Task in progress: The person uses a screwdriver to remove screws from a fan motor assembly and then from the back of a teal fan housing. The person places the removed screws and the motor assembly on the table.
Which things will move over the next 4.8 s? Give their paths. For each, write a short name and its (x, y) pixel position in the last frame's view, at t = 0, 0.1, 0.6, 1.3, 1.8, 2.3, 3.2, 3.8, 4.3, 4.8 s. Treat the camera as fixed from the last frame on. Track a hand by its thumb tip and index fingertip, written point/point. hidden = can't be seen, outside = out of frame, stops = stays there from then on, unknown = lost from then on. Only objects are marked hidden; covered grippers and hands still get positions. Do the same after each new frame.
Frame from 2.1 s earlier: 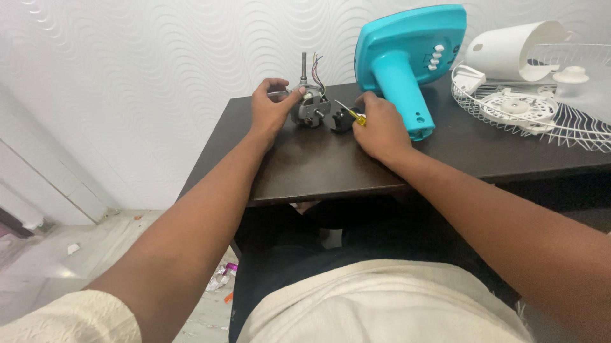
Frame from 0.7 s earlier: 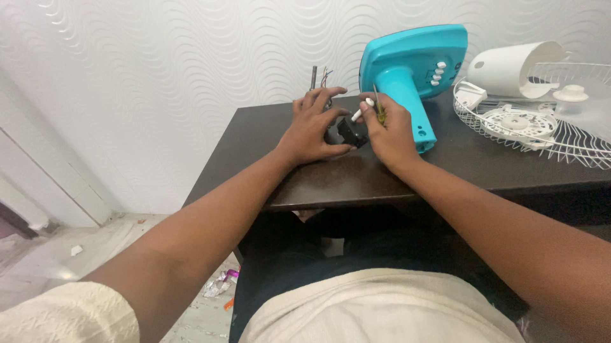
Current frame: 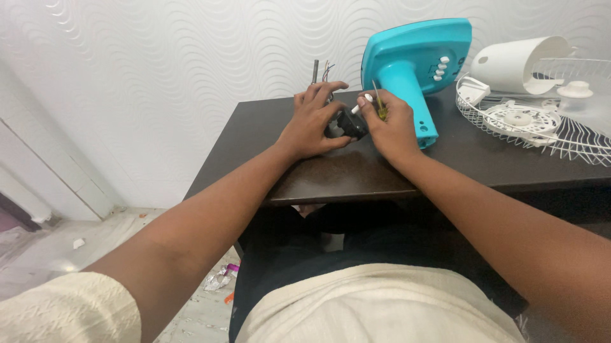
grey metal fan motor: (327, 114) (326, 113) (323, 107) (318, 105) (314, 106) (313, 103) (318, 97) (477, 58) hidden hidden
black gearbox with white knob: (351, 124) (350, 120) (353, 112) (352, 110) (350, 112) (352, 113) (527, 82) (610, 134) stops
yellow-handled screwdriver: (381, 106) (379, 109) (380, 108) (375, 109) (374, 110) (371, 109) (568, 73) outside hidden hidden
left hand: (346, 142)/(344, 115) (349, 139)/(347, 109) (344, 125)/(342, 85) (333, 124)/(298, 92) (324, 123)/(297, 80) (325, 119)/(296, 76) (330, 114)/(298, 76) (460, 93)/(424, 32) (548, 122)/(528, 17) (605, 117)/outside
right hand: (361, 99)/(363, 100) (355, 103)/(360, 104) (350, 114)/(362, 109) (350, 110)/(356, 109) (350, 111)/(356, 110) (349, 113)/(356, 113) (533, 80)/(535, 85) (609, 112)/outside (553, 71)/(552, 71) outside

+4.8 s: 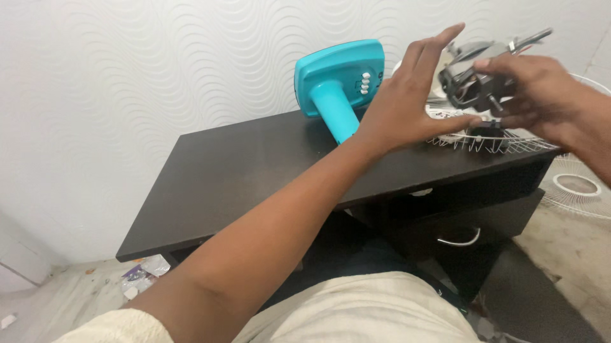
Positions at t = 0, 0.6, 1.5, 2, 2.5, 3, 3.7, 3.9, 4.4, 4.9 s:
grey metal fan motor: hidden (542, 85) (551, 97) (489, 116) stops
yellow-handled screwdriver: hidden hidden hidden (493, 91) (396, 107) (347, 118) (321, 146) (319, 134) (293, 150) (290, 150)
teal fan base with black bottom plate: (339, 79) (339, 79) (339, 79) (343, 82) (333, 84) (309, 97) (290, 107) stops
left hand: (474, 124)/(459, 30) (459, 182)/(464, 135) (456, 177)/(459, 135) (424, 140)/(419, 108) (293, 157)/(305, 146) (243, 152)/(254, 145) (282, 117)/(263, 98) (268, 120)/(260, 114) (277, 132)/(260, 116) (268, 120)/(262, 119)
right hand: (482, 69)/(487, 80) (556, 59)/(541, 79) (581, 76)/(582, 90) (476, 101)/(487, 89) (381, 121)/(382, 105) (324, 134)/(342, 104) (308, 157)/(301, 138) (323, 137)/(309, 135) (294, 150)/(294, 148) (289, 151)/(289, 148)

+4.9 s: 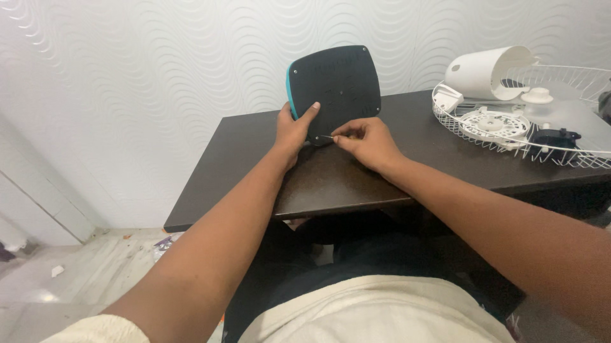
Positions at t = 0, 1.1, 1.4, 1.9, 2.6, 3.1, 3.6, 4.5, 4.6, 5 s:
yellow-handled screwdriver: (336, 138) (348, 139) (348, 139) (347, 139) (347, 141) (343, 139) stops
left hand: (316, 105)/(308, 104) (320, 110)/(317, 114) (319, 107)/(318, 115) (316, 104)/(319, 116) (317, 104)/(319, 117) (317, 104)/(318, 118) (317, 105)/(317, 120) (318, 103)/(317, 116) (319, 105)/(317, 119) (316, 104)/(309, 112)

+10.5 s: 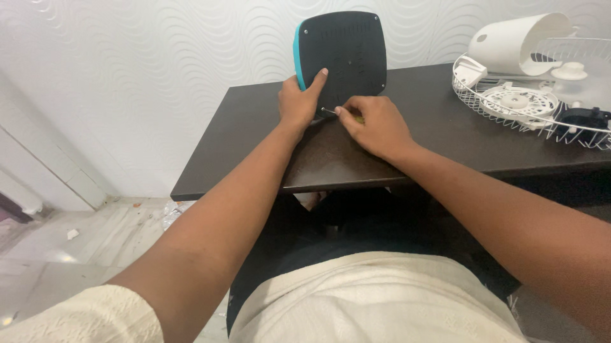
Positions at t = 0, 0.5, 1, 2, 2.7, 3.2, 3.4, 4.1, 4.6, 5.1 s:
yellow-handled screwdriver: (349, 115) (349, 116) (350, 115) (338, 104) (372, 88) (419, 70) (419, 75) (418, 82) (419, 83) (421, 79)
teal fan base with black bottom plate: (341, 62) (341, 61) (341, 61) (342, 60) (338, 63) (332, 60) (331, 59) (330, 60) (329, 61) (323, 60)
small silver screw: (323, 109) (323, 109) (324, 108) (324, 110) (360, 103) (408, 86) (409, 91) (413, 96) hidden hidden
left hand: (325, 70)/(317, 79) (326, 70)/(316, 82) (325, 70)/(316, 81) (322, 70)/(317, 85) (320, 67)/(309, 78) (311, 66)/(304, 76) (309, 65)/(302, 75) (309, 66)/(300, 74) (304, 66)/(284, 73) (296, 67)/(278, 73)
right hand: (339, 113)/(344, 113) (346, 123)/(345, 113) (345, 121)/(344, 112) (327, 114)/(333, 107) (365, 96)/(366, 89) (408, 87)/(418, 82) (410, 92)/(414, 87) (414, 96)/(411, 90) (417, 94)/(418, 92) (426, 94)/(425, 92)

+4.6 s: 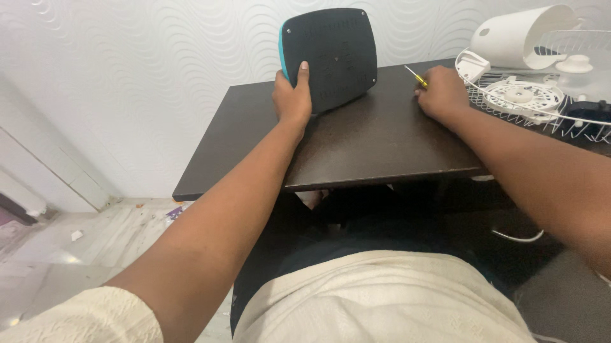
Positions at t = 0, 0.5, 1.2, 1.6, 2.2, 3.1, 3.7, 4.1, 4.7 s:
yellow-handled screwdriver: (420, 80) (422, 76) (372, 81) (364, 85) (351, 97) (358, 103) (362, 101) (363, 103) (357, 105)
teal fan base with black bottom plate: (329, 59) (323, 58) (299, 59) (304, 51) (309, 51) (311, 51) stops
small silver screw: (373, 80) (373, 80) (373, 80) (373, 80) (373, 80) (340, 103) (344, 101) stops
left hand: (304, 65)/(284, 72) (296, 65)/(278, 72) (251, 52)/(220, 86) (303, 66)/(295, 75) (310, 61)/(293, 62) (323, 80)/(302, 79) (326, 79)/(294, 80) (328, 79)/(303, 79) (328, 81)/(308, 79)
right hand: (418, 91)/(420, 89) (427, 91)/(426, 89) (352, 89)/(363, 73) (343, 94)/(357, 78) (359, 102)/(350, 97) (359, 105)/(363, 101) (355, 105)/(355, 98) (353, 103)/(362, 103) (356, 111)/(359, 101)

